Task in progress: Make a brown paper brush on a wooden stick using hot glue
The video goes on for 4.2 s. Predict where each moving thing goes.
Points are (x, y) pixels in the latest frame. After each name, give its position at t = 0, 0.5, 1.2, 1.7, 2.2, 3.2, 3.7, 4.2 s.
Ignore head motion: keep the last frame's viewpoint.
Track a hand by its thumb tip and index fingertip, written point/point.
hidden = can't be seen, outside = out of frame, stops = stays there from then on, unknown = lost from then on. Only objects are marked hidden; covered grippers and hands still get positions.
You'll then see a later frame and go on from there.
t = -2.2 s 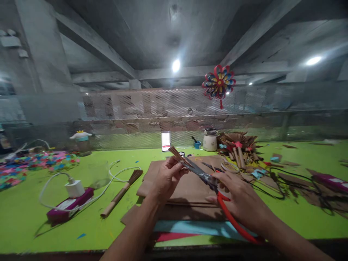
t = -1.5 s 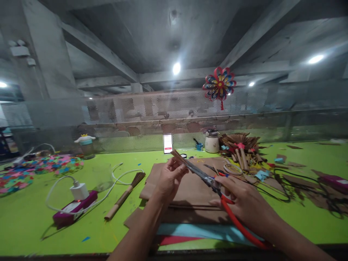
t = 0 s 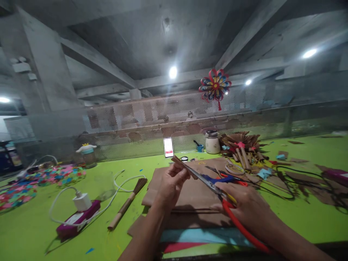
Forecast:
red-handled scissors: (223, 199) (220, 198) (221, 200) (222, 200) (243, 177) (266, 184) stops
folded brown paper strip: (182, 165) (186, 170) (191, 177) (194, 178) (190, 176) (122, 174) (126, 179) (153, 168)
small brown paper square: hidden hidden hidden hidden hidden hidden (161, 211) (182, 190)
left hand: (186, 171)/(186, 169) (191, 175)/(190, 172) (196, 180)/(194, 175) (196, 182)/(198, 176) (192, 180)/(191, 176) (127, 166)/(133, 166) (141, 180)/(138, 179) (164, 168)/(168, 167)
right hand: (216, 205)/(214, 188) (213, 201)/(211, 187) (213, 204)/(211, 188) (215, 201)/(213, 188) (237, 175)/(237, 167) (186, 216)/(187, 216) (173, 223)/(178, 227) (194, 186)/(197, 191)

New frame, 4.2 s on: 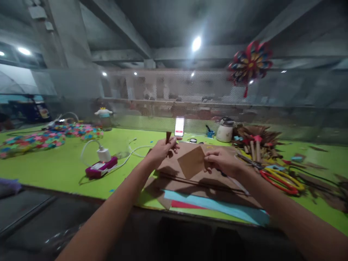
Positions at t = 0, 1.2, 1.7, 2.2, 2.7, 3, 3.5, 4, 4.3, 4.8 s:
folded brown paper strip: (168, 138) (197, 144) (200, 147) (200, 147) (200, 149) stops
small brown paper square: (192, 162) (211, 152) (210, 160) (212, 165) (212, 164) (213, 166) (214, 167) (213, 168) (213, 167) (216, 164)
left hand: (179, 140)/(182, 141) (212, 151)/(209, 155) (211, 151)/(203, 158) (213, 155)/(205, 160) (212, 156)/(207, 159) (212, 158)/(208, 161) (213, 160)/(207, 162) (215, 159)/(210, 160) (213, 158)/(208, 160) (212, 158)/(208, 161)
right hand: (205, 161)/(206, 166) (216, 153)/(211, 150) (215, 155)/(212, 154) (218, 157)/(211, 152) (212, 153)/(212, 156) (212, 153)/(210, 157) (213, 151)/(214, 156) (212, 151)/(214, 157) (211, 155)/(212, 158) (217, 150)/(214, 153)

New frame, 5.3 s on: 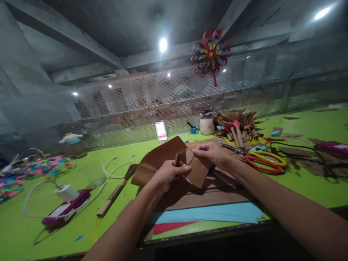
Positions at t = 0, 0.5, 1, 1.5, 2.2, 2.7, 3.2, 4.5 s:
small brown paper square: (197, 170) (196, 169) (198, 172) (196, 172) (193, 176) (192, 176) (194, 177) (198, 178)
left hand: (192, 168)/(186, 171) (187, 162)/(187, 168) (192, 170)/(187, 172) (188, 163)/(184, 170) (191, 171)/(187, 171) (186, 166)/(184, 171) (191, 169)/(184, 173) (192, 168)/(184, 174)
right hand: (193, 152)/(196, 156) (194, 151)/(197, 156) (193, 157)/(194, 159) (194, 159)/(194, 157) (193, 165)/(189, 166) (192, 165)/(190, 168) (193, 166)/(190, 165) (193, 162)/(200, 164)

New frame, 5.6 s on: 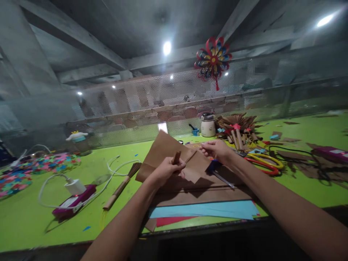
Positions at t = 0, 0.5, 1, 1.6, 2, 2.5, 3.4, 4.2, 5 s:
folded brown paper strip: (176, 158) (175, 159) (178, 163) (181, 167) (181, 168) (179, 174) stops
small brown paper square: (195, 165) (195, 173) (189, 158) (191, 184) (189, 184) (188, 184) (188, 186) (191, 184) (191, 183)
right hand: (200, 147)/(201, 151) (196, 153)/(193, 155) (197, 159)/(195, 162) (190, 177)/(190, 179) (193, 177)/(191, 181) (195, 178)/(193, 181) (194, 177)/(193, 179) (190, 174)/(193, 177) (189, 174)/(191, 174)

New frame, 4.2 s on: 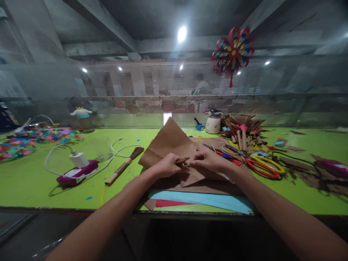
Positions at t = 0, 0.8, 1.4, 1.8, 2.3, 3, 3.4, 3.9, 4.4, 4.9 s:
folded brown paper strip: (182, 160) (182, 160) (180, 157) (177, 152) (178, 156) (179, 161) (178, 166) hidden hidden hidden
small brown paper square: (191, 173) (191, 172) (194, 168) (193, 163) (186, 165) (188, 177) (184, 174) (185, 173) (187, 172) (187, 175)
left hand: (190, 169)/(187, 171) (188, 168)/(181, 171) (190, 164)/(184, 168) (187, 161)/(181, 168) unknown
right hand: (192, 164)/(194, 167) (191, 164)/(192, 164) (195, 155)/(197, 159) (199, 148)/(193, 150) (192, 158)/(191, 160) (190, 170)/(188, 171) (191, 171)/(189, 174) (194, 170)/(194, 173) (198, 171)/(198, 173) (197, 175)/(196, 173)

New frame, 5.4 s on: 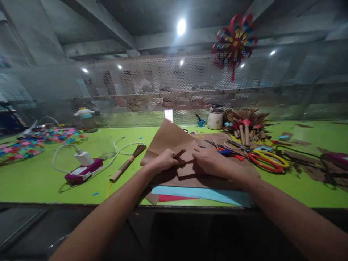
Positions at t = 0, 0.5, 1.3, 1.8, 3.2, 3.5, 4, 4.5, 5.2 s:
folded brown paper strip: (178, 154) (183, 156) (183, 157) (177, 150) (180, 160) (180, 159) (180, 157) (180, 155) (183, 161)
small brown paper square: (187, 167) (191, 170) (193, 169) (193, 162) (188, 166) (188, 167) (190, 171) (186, 169) (192, 169)
left hand: (186, 163)/(183, 166) (190, 163)/(183, 168) (188, 163)/(181, 169) (187, 159)/(185, 162) (184, 166)/(182, 168) (182, 166)/(181, 170) (183, 169)/(181, 173) (187, 163)/(188, 161) (189, 166)/(188, 169)
right hand: (198, 160)/(196, 161) (191, 161)/(192, 164) (200, 161)/(198, 162) (202, 154)/(193, 148) (195, 166)/(193, 169) (198, 166)/(196, 169) (200, 171)/(200, 171) (198, 161)/(197, 164) (193, 161)/(195, 164)

